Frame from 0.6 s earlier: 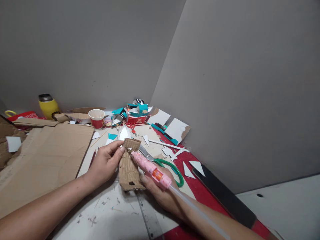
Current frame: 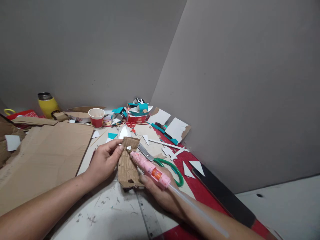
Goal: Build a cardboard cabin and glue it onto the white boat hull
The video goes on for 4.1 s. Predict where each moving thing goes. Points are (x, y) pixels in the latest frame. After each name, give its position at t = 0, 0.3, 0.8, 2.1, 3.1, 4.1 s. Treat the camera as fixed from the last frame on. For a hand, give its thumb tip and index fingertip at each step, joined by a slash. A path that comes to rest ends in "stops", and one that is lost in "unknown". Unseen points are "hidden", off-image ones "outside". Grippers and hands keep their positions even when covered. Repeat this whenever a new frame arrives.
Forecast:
small brown cardboard piece: (129, 163) (127, 160) (127, 160) (116, 141) (115, 142) (129, 168)
pink hot glue gun: (151, 170) (157, 167) (155, 168) hidden (165, 160) (165, 160)
left hand: (124, 146)/(130, 142) (122, 144)/(128, 140) (122, 144)/(125, 141) (109, 132)/(112, 130) (107, 134)/(111, 131) (130, 151)/(136, 150)
right hand: (140, 176)/(132, 167) (146, 172)/(137, 162) (145, 171)/(136, 159) unknown

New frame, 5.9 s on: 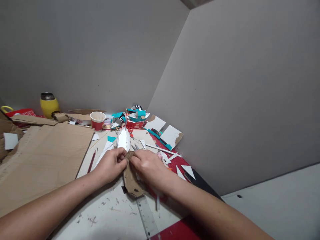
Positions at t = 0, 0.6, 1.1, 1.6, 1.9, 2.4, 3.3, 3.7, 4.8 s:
small brown cardboard piece: (132, 177) (135, 173) (136, 173) (137, 167) (125, 149) (124, 154) (131, 164) (130, 163) (129, 158)
pink hot glue gun: (162, 159) (162, 159) (162, 159) (162, 159) (162, 159) (162, 159) hidden hidden (170, 166)
left hand: (127, 162)/(127, 163) (131, 158)/(131, 159) (133, 159)/(132, 161) (135, 155)/(133, 155) (123, 142)/(120, 143) (122, 143)/(121, 143) (129, 149)/(130, 150) (127, 148)/(128, 148) (127, 146)/(129, 144)
right hand: (133, 161)/(134, 166) (139, 160)/(137, 161) (140, 162)/(140, 165) (142, 158)/(140, 157) (139, 188)/(140, 194) (131, 209)/(127, 216) (137, 155)/(136, 160) (136, 160)/(135, 167) (173, 172)/(173, 171)

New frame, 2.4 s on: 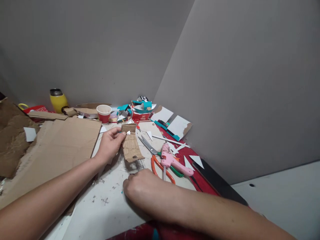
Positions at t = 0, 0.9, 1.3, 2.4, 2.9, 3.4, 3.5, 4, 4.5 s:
small brown cardboard piece: (131, 143) (138, 152) (137, 152) (135, 147) (137, 149) (135, 150) (135, 151) stops
pink hot glue gun: (173, 160) hidden hidden (176, 155) (170, 155) (161, 155) (159, 155) stops
left hand: (128, 133)/(127, 134) (135, 139)/(136, 140) (133, 137)/(134, 138) (133, 136)/(135, 134) (134, 136)/(137, 133) (133, 138)/(137, 135) stops
right hand: (140, 192)/(136, 198) (143, 144)/(143, 149) (142, 149)/(142, 156) (180, 160)/(180, 159) unknown

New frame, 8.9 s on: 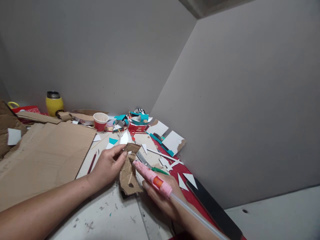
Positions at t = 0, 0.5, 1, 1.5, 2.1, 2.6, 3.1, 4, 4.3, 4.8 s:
small brown cardboard piece: (130, 170) (129, 170) (124, 153) (125, 152) (125, 151) (126, 156) (136, 176) (138, 182) (138, 183) (138, 185)
pink hot glue gun: (153, 179) (152, 179) (164, 159) (158, 159) (164, 162) stops
left hand: (127, 153)/(133, 147) (127, 153)/(133, 147) (122, 144)/(124, 140) (124, 144)/(124, 140) (122, 143)/(123, 139) (123, 145)/(126, 142) (134, 158)/(139, 154) (133, 161)/(139, 159) (133, 162)/(138, 160) (133, 165)/(140, 157)
right hand: (145, 182)/(136, 168) (145, 182)/(136, 171) (160, 164)/(165, 168) (155, 174)/(154, 170) (132, 206)/(128, 209) (155, 205)/(157, 214) (141, 163)/(140, 169) (140, 164)/(139, 169) (140, 165)/(140, 171) (140, 165)/(141, 173)

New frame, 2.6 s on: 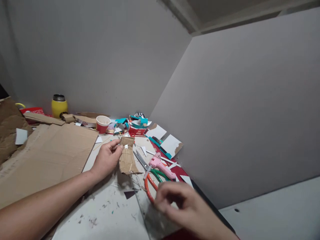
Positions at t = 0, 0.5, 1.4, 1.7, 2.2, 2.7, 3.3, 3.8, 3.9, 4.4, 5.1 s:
small brown cardboard piece: (128, 156) (137, 175) (139, 180) (139, 181) (140, 183) (139, 180) (124, 150) (119, 147) stops
left hand: (125, 146)/(128, 143) (136, 158)/(140, 155) (135, 161)/(140, 159) (135, 162)/(140, 160) (135, 164)/(141, 157) (136, 162)/(142, 156) (124, 144)/(122, 142) (120, 141)/(117, 139) (120, 141)/(117, 138) (118, 140)/(114, 137) (118, 140)/(115, 137)
right hand: (156, 200)/(157, 208) (142, 163)/(141, 168) (141, 163)/(140, 168) (141, 165)/(141, 170) (141, 165)/(142, 172) (141, 162)/(142, 171) (148, 181)/(149, 184) (149, 179)/(151, 185) (150, 185)/(151, 189) (158, 192)/(155, 191) (154, 201)/(158, 204)

